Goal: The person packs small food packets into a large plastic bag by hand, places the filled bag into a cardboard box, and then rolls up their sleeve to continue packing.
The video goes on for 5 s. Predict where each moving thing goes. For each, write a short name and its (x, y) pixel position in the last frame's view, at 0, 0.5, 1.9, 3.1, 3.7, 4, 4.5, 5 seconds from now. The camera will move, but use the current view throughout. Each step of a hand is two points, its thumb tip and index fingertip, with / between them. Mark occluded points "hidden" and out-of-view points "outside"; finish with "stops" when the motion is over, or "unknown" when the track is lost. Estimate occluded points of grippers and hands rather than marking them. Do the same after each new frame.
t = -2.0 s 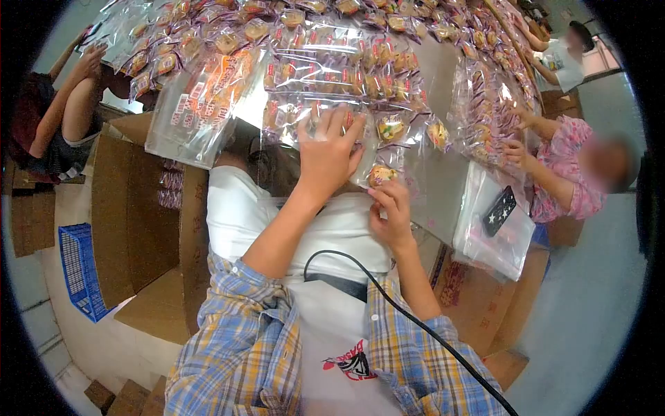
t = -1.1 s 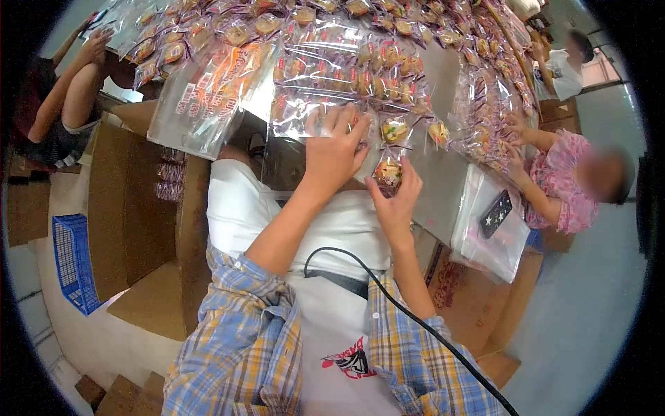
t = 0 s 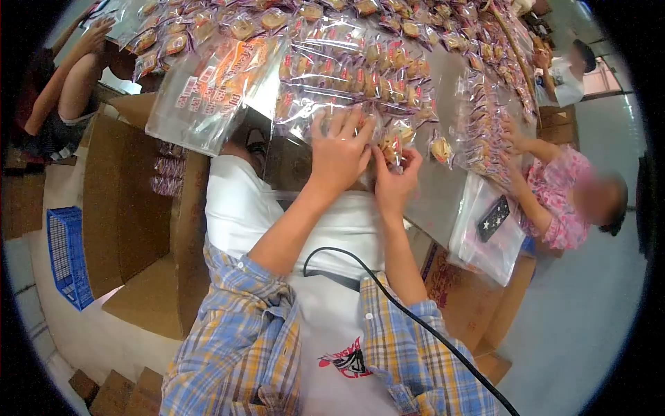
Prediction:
large clear plastic bag of snack packets: (353, 101) (355, 101) (359, 92) (372, 93) (377, 92) (368, 94) (361, 98) (358, 97)
purple-edged wrapped pastry packet: (391, 149) (390, 133) (385, 126) hidden hidden hidden hidden hidden
purple-edged wrapped pastry packet: (441, 149) (441, 149) (441, 149) (441, 149) (441, 149) (441, 149) (452, 170) (409, 172)
left hand: (367, 148)/(371, 120) (384, 151)/(383, 129) (314, 131)/(323, 107) (354, 137)/(360, 112) (393, 146)/(403, 129) (391, 146)/(400, 128) (384, 142)/(404, 124) (384, 142)/(397, 126)
right hand: (377, 150)/(400, 145) (389, 159)/(414, 137) (384, 143)/(402, 126) (378, 142)/(403, 122) (393, 152)/(413, 132) (446, 165)/(476, 156) (453, 187)/(457, 167) (411, 192)/(418, 167)

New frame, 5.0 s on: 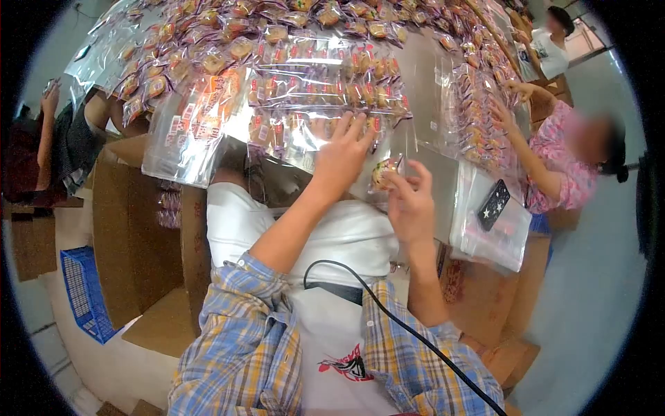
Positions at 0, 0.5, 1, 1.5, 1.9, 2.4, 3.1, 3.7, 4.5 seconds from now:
large clear plastic bag of snack packets: (327, 109) (325, 107) (326, 107) (325, 106) (324, 107) (323, 105) (314, 106) (320, 105) (321, 107)
purple-edged wrapped pastry packet: (387, 174) (379, 165) (387, 154) (385, 150) (384, 141) hidden hidden hidden hidden
purple-edged wrapped pastry packet: hidden hidden hidden hidden hidden hidden (358, 20) (397, 43) (415, 191)
left hand: (361, 148)/(371, 131) (366, 145)/(372, 127) (361, 144)/(368, 128) (362, 146)/(365, 126) (371, 153)/(382, 127) (379, 147)/(382, 126) stops
right hand: (395, 193)/(395, 167) (375, 188)/(389, 166) (379, 167)/(404, 147) (383, 169)/(398, 143) (376, 157)/(395, 125) (417, 153)/(414, 146) (348, 35)/(350, 12) (410, 54)/(408, 34) (408, 197)/(419, 171)

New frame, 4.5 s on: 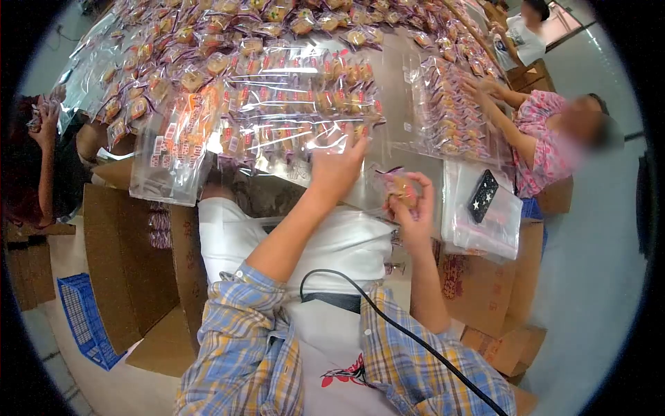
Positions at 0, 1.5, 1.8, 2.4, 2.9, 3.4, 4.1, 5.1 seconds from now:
purple-edged wrapped pastry packet: (399, 190) (368, 177) (363, 179) (366, 171) (371, 162) (375, 165) (373, 160) (369, 155)
left hand: (361, 154)/(362, 131) (357, 160)/(357, 137) (354, 161)/(357, 138) (349, 168)/(355, 147) (355, 170)/(361, 146) (362, 186)/(373, 152) (355, 169)/(367, 144) (347, 166)/(357, 143)
right hand: (393, 198)/(402, 171) (362, 191)/(374, 168) (360, 190)/(375, 165) (363, 182)/(380, 154) (363, 177)/(382, 149) (365, 178)/(381, 148) (380, 175)/(381, 158) (366, 174)/(381, 145)

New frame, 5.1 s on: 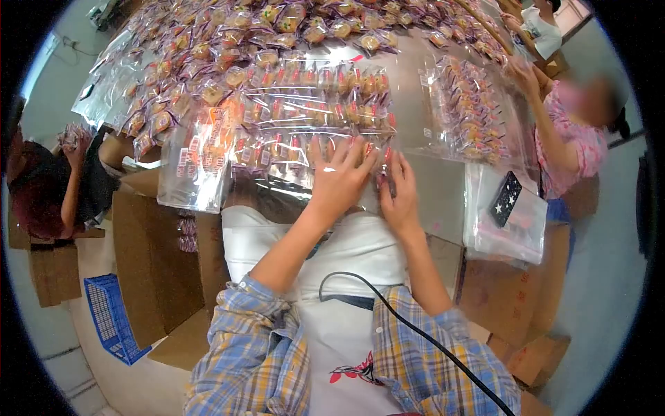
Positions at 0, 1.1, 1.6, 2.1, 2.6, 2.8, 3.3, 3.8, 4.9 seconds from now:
left hand: (364, 173)/(373, 150) (361, 164)/(370, 148) (369, 166)/(371, 140) (364, 167)/(368, 147) (333, 178)/(331, 158) (324, 173)/(318, 144) (314, 168)/(315, 142) (294, 181)/(283, 155) (297, 168)/(294, 149)
right hand: (384, 181)/(397, 151) (385, 167)/(395, 141) (390, 167)/(397, 141) (385, 171)/(390, 149) (389, 176)/(391, 151) (357, 204)/(354, 177) (345, 163)/(336, 140) (320, 173)/(318, 145) (319, 164)/(316, 143)

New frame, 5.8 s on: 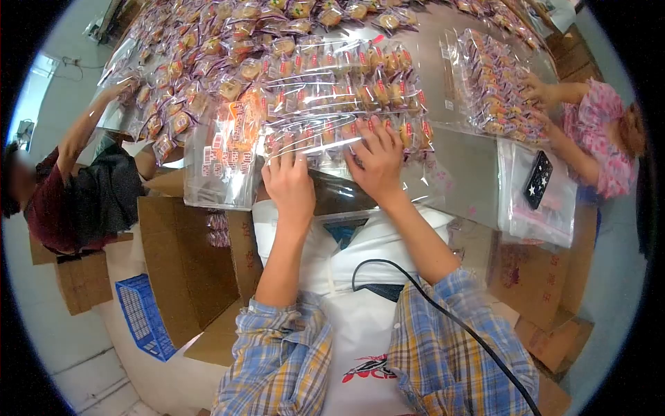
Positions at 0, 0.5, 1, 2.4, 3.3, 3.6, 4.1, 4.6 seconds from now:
large clear plastic bag of snack packets: (345, 112) (347, 111) (345, 112) (335, 111) (329, 123) (323, 124) stops
purple-edged wrapped pastry packet: hidden hidden hidden (421, 71) (341, 210) (346, 177) (347, 187) (346, 160)
left hand: (295, 170)/(300, 135) (333, 160)/(330, 136) (339, 152)/(330, 138) (340, 149)/(334, 140) (338, 154)/(318, 125) (337, 155)/(324, 126) (338, 156)/(318, 124) (323, 155)/(318, 136)
right hand: (350, 152)/(346, 130) (351, 149)/(347, 130) (360, 173)/(353, 153) (416, 91)/(434, 55) (345, 227)/(340, 222) (353, 187)/(348, 180) (349, 200)/(339, 187) (354, 168)/(334, 158)

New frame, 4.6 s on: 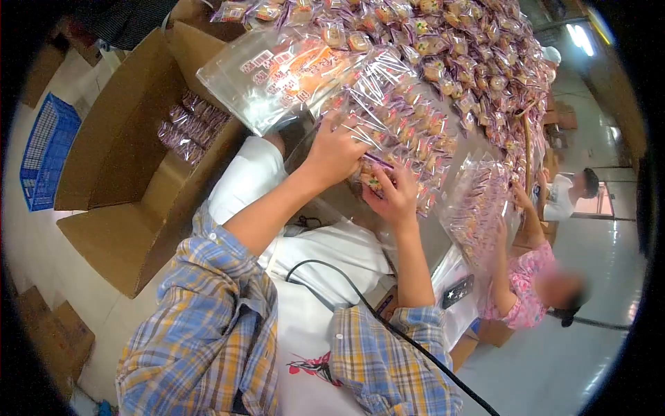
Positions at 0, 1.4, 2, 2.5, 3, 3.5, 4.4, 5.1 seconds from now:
large clear plastic bag of snack packets: (387, 135) (399, 137) (404, 140) (404, 140) (407, 144) (407, 142) (406, 139) (401, 137)
purple-edged wrapped pastry packet: (375, 175) (384, 160) (397, 162) hidden hidden hidden hidden hidden
left hand: (360, 155)/(373, 140) (381, 170)/(394, 141) (385, 168)/(405, 148) (383, 159)/(398, 146) (392, 177)/(413, 158) (395, 166)/(408, 156) (405, 173)/(425, 172) (409, 179)/(426, 171)
right hand: (371, 184)/(374, 166) (384, 169)/(399, 144) (396, 180)/(410, 157) (395, 178)/(408, 163) (408, 191)/(424, 170) (409, 184)/(423, 167) (424, 200)/(436, 186) (422, 199)/(438, 192)

